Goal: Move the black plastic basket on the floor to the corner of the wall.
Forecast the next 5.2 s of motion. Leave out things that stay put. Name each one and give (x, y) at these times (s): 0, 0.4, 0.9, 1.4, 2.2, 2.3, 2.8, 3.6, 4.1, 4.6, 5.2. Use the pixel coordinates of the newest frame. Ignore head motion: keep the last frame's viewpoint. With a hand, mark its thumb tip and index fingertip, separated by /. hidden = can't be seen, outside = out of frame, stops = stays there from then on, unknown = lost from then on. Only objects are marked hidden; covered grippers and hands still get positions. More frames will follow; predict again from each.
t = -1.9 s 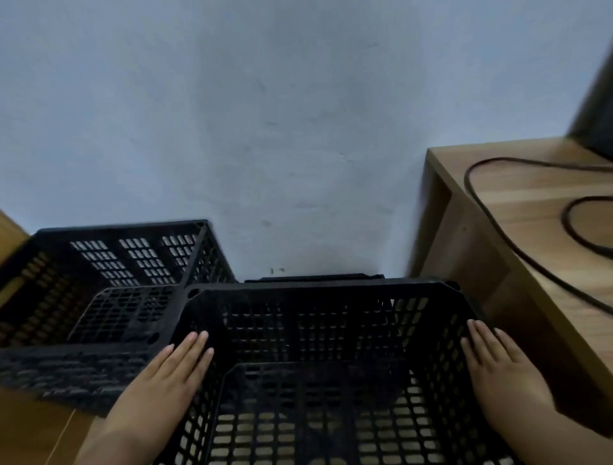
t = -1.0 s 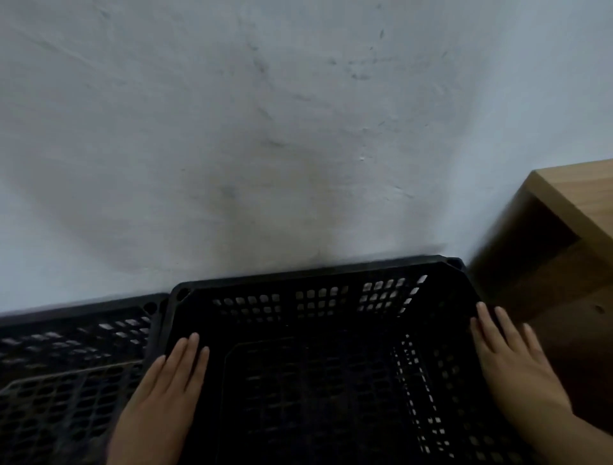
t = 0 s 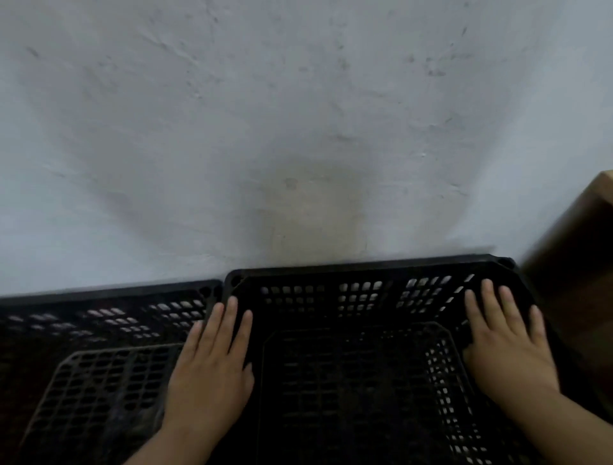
black plastic basket: (101, 374) (101, 374) (101, 374) (101, 374) (126, 389) (126, 384) (129, 381) (130, 392) (112, 399) (124, 400) (135, 404)
left hand: (248, 364)/(242, 311) (106, 431)/(96, 358) outside outside outside outside outside outside outside outside outside
right hand: (471, 358)/(475, 295) (358, 396)/(368, 324) (174, 452)/(190, 387) (173, 444)/(208, 391) (183, 435)/(180, 389) (188, 437)/(182, 389) (197, 434)/(202, 375) (194, 448)/(201, 390) (164, 420)/(175, 371) (182, 399)/(190, 354) (197, 408)/(202, 360)

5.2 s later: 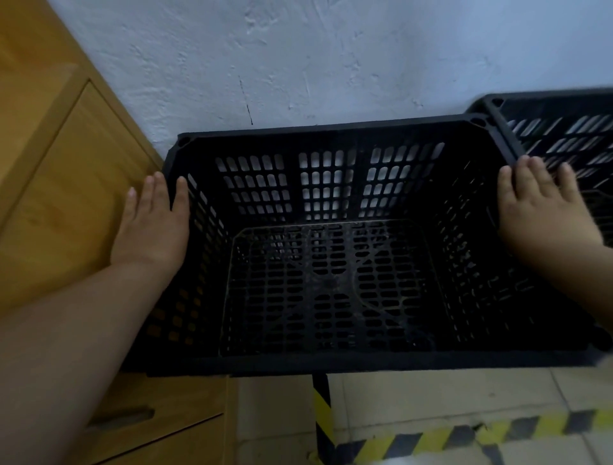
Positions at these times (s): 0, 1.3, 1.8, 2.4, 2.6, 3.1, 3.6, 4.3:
black plastic basket: (565, 149) (565, 149) (565, 149) (565, 149) (565, 149) (565, 149) outside outside
black plastic basket: (340, 254) (328, 252) (330, 254) (312, 234) stops
left hand: (174, 230)/(176, 172) (175, 229)/(172, 175) (170, 243)/(171, 182) (269, 191)/(258, 129) (443, 158)/(429, 93) (572, 186)/(561, 131) (518, 167)/(542, 105) (520, 191)/(537, 125)
right hand: (510, 204)/(512, 159) (493, 186)/(492, 143) (491, 191)/(491, 164) (547, 127)/(569, 83) outside outside outside outside

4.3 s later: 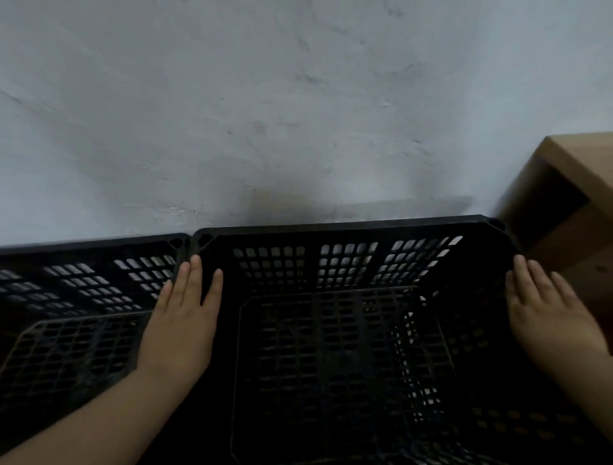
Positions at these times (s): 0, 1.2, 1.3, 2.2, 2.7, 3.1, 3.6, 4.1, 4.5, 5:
black plastic basket: (354, 345) outside outside outside outside outside (14, 257) (33, 277) (29, 286) (45, 294)
left hand: (192, 334)/(211, 270) outside unknown
right hand: (541, 326)/(529, 290) outside unknown

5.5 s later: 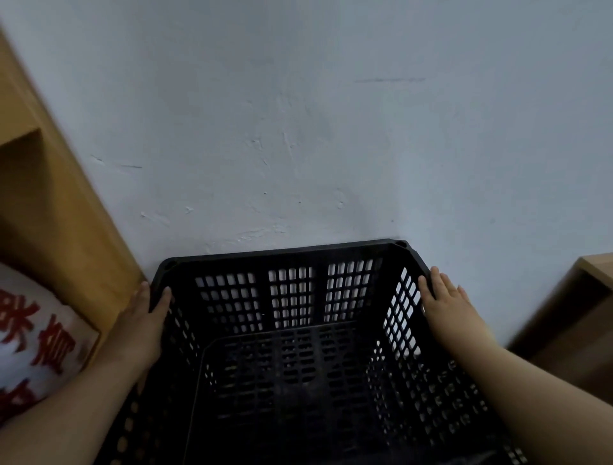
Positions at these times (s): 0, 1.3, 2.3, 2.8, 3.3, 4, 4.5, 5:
black plastic basket: (297, 364) (297, 366) (289, 337) stops
black plastic basket: hidden hidden (483, 418) (483, 418) (483, 418) (459, 416) (495, 446) outside
left hand: (150, 335)/(163, 280) (150, 350)/(157, 288) (335, 278)/(323, 226) (532, 326)/(518, 285) (430, 428)/(416, 395) (388, 415)/(388, 385) (407, 432)/(410, 397) outside/(470, 444)
right hand: (430, 305)/(424, 270) (443, 322)/(435, 287) (558, 287)/(584, 251) outside (561, 423)/(550, 390) (520, 410)/(513, 380) (561, 420)/(545, 390) outside

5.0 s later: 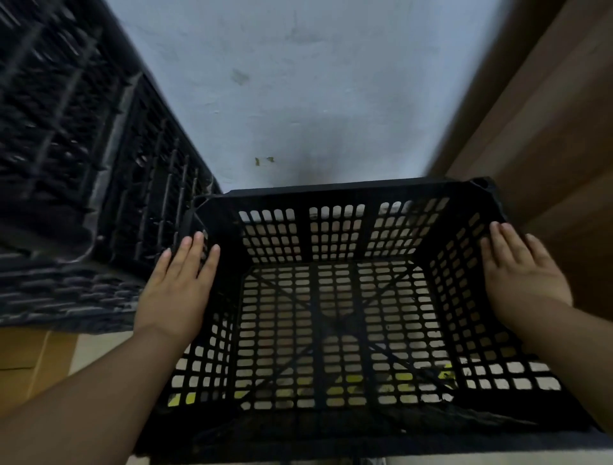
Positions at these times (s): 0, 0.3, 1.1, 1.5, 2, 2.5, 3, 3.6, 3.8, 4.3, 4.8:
black plastic basket: (345, 316) (337, 403) hidden hidden hidden hidden hidden hidden hidden hidden hidden
left hand: (193, 286)/(213, 236) (117, 359)/(157, 285) unknown
right hand: (498, 277)/(485, 234) (557, 348)/(542, 276) unknown

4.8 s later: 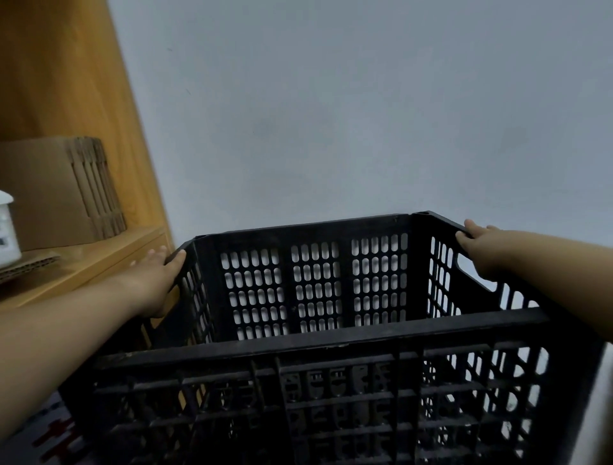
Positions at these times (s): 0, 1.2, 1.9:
black plastic basket: (326, 340) (325, 346) (319, 328)
left hand: (158, 302)/(179, 245) (187, 303)/(175, 246) (196, 272)/(180, 240)
right hand: (494, 252)/(456, 223) (465, 273)/(457, 224) (449, 253)/(452, 218)

